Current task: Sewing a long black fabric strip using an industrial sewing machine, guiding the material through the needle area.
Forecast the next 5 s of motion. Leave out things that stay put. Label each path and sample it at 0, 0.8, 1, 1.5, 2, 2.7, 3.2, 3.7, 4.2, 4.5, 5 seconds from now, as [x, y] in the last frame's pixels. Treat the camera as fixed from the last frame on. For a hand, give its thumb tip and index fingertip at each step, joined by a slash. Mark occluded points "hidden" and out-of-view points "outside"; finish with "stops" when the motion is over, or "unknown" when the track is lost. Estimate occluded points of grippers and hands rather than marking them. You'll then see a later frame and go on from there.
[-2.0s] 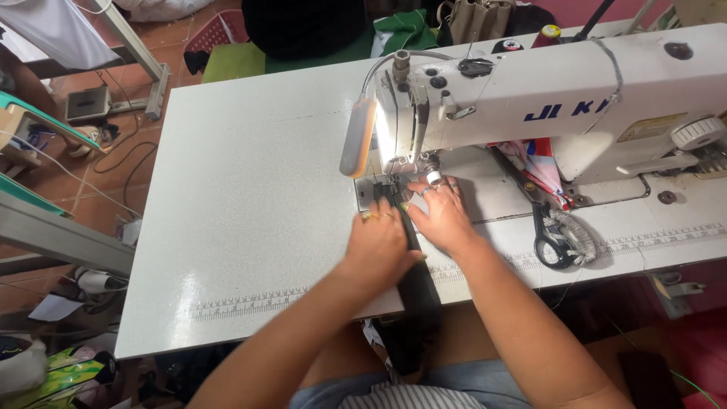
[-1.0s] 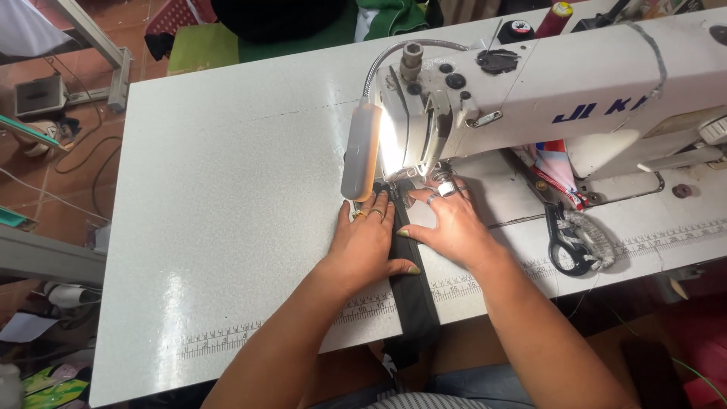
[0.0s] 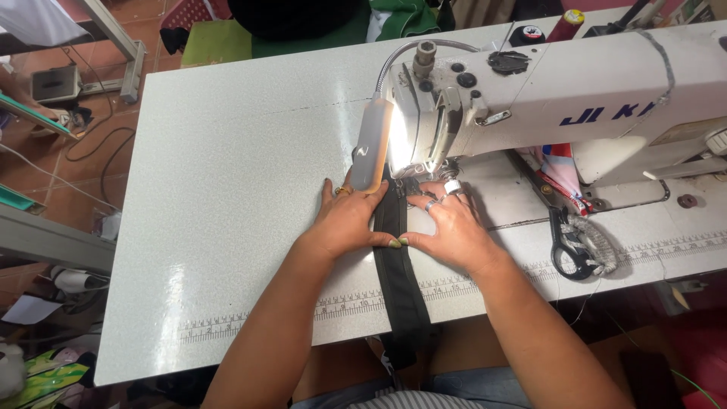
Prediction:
long black fabric strip: [396, 275] [405, 268] [410, 266] [419, 263] [399, 260] [397, 255] [411, 249] [407, 252] [388, 245] [388, 243] [406, 244]
left hand: [398, 245]/[385, 184] [401, 239]/[385, 187] [403, 241]/[390, 190] [419, 251]/[392, 198] [396, 237]/[382, 188] [393, 225]/[382, 187] [408, 237]/[390, 191] [414, 246]/[389, 191] [394, 229]/[378, 188] [396, 225]/[377, 181] [404, 235]/[382, 186]
right hand: [401, 238]/[410, 202] [411, 239]/[413, 206] [415, 234]/[414, 205] [416, 218]/[416, 201] [403, 240]/[409, 207] [403, 238]/[403, 217] [416, 223]/[407, 205] [411, 226]/[412, 204] [401, 240]/[404, 208] [400, 243]/[401, 220] [416, 232]/[411, 209]

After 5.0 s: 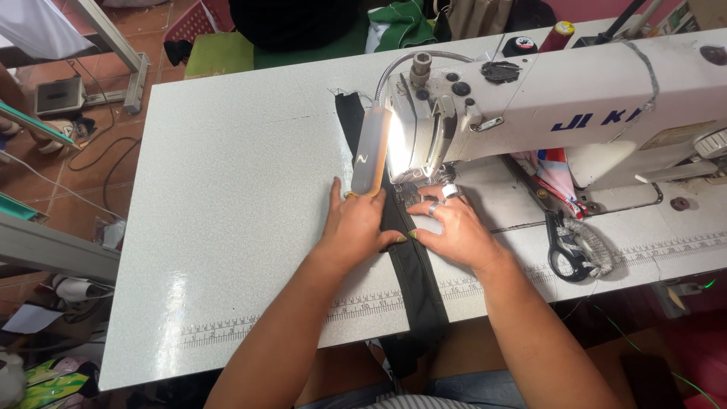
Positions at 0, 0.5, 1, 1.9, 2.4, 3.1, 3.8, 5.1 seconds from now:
long black fabric strip: [406, 248] [416, 238] [394, 230] [387, 221] [390, 219] [388, 227] stops
left hand: [404, 239]/[381, 191] [426, 251]/[397, 210] [401, 248]/[386, 196] [395, 232]/[377, 185] [404, 235]/[366, 194] [384, 212]/[362, 178] [393, 219]/[388, 193] [386, 205]/[364, 185]
right hand: [416, 235]/[410, 213] [417, 223]/[414, 205] [404, 241]/[407, 212] [408, 241]/[406, 217] [415, 228]/[415, 210] [399, 242]/[401, 214] stops

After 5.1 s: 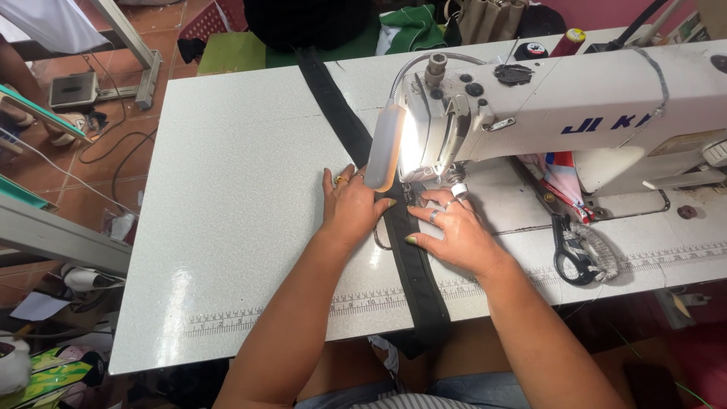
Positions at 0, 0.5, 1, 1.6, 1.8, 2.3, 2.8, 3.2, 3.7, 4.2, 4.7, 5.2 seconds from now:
left hand: [394, 203]/[373, 183] [396, 200]/[379, 175] [401, 224]/[394, 193] [406, 223]/[388, 188] [401, 215]/[386, 181] [401, 212]/[390, 182] [405, 227]/[389, 185] [399, 219]/[388, 183] [407, 226]/[390, 187] [409, 226]/[389, 185] [417, 236]/[394, 188] [409, 240]/[396, 193]

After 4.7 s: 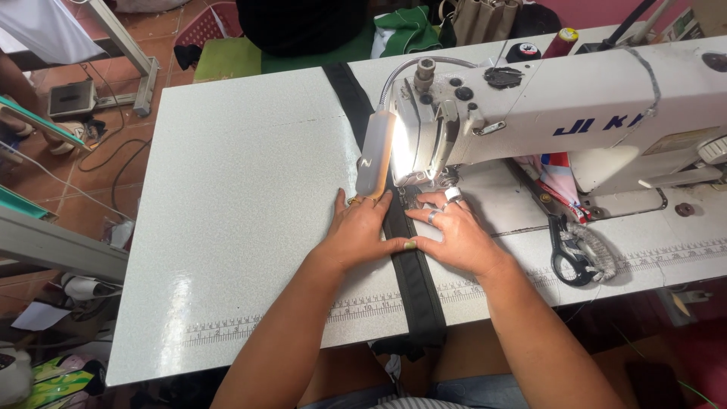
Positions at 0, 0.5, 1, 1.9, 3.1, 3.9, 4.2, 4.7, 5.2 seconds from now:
left hand: [414, 241]/[390, 193] [407, 245]/[392, 197] [409, 246]/[389, 193] [409, 246]/[393, 196] [410, 240]/[386, 193] [411, 244]/[391, 199] [408, 243]/[387, 194] [395, 231]/[392, 194] [404, 240]/[384, 192]
right hand: [412, 242]/[408, 215] [411, 241]/[408, 215] [411, 241]/[409, 215] [411, 240]/[409, 215] [410, 243]/[408, 215] [420, 226]/[412, 215] [416, 238]/[413, 215] [405, 248]/[405, 229] [407, 249]/[409, 223]

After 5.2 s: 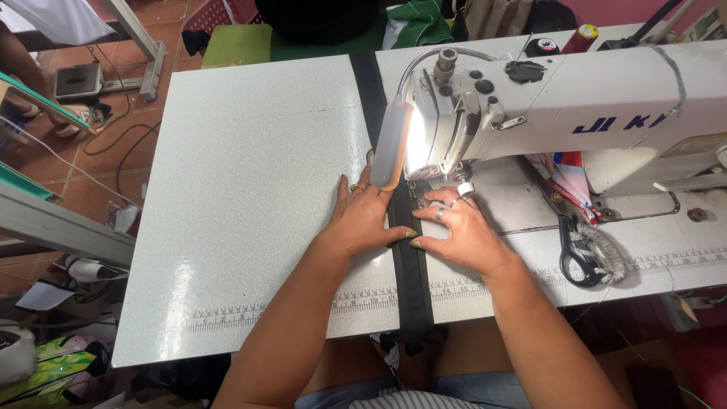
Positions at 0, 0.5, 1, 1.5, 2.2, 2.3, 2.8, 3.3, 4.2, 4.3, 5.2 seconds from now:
long black fabric strip: [402, 214] [406, 213] [402, 224] [402, 225] [412, 218] [414, 220] [405, 217] [399, 212] [416, 221] [414, 221] [399, 213]
left hand: [412, 234]/[393, 185] [413, 228]/[385, 191] [404, 212]/[382, 174] [402, 210]/[396, 180] [418, 236]/[406, 200] [423, 241]/[408, 203] [411, 235]/[400, 192] [406, 226]/[396, 188] [430, 243]/[404, 202] [425, 244]/[403, 199] [406, 222]/[405, 187]
right hand: [415, 243]/[417, 217] [421, 230]/[421, 209] [418, 239]/[419, 212] [410, 253]/[414, 221] [425, 231]/[428, 207] [426, 227]/[430, 204] [416, 237]/[419, 213] [404, 245]/[410, 219] [426, 224]/[421, 204] [425, 224]/[420, 205] [410, 239]/[412, 217]

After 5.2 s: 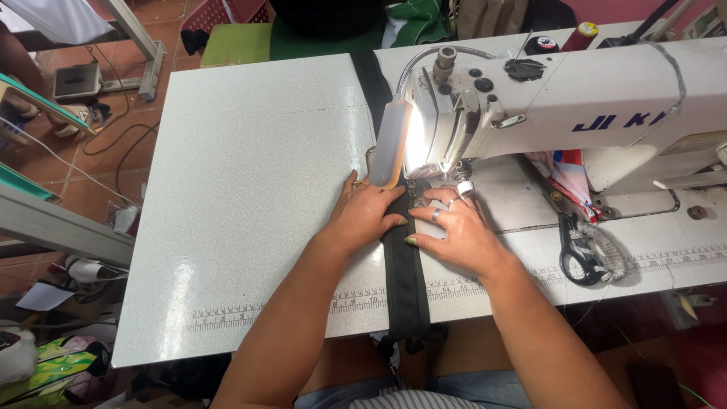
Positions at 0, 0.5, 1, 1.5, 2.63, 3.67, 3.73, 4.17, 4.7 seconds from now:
long black fabric strip: [399, 211] [411, 217] [412, 217] [396, 211] [412, 218] [401, 220] stops
left hand: [405, 221]/[404, 186] [415, 237]/[407, 196] [421, 240]/[405, 197] [405, 220]/[397, 187] [418, 241]/[404, 198] outside outside unknown
right hand: [410, 238]/[412, 216] [425, 225]/[422, 207] [424, 222]/[424, 205] [412, 240]/[414, 216] [427, 218]/[427, 203] [413, 224]/[419, 202] stops

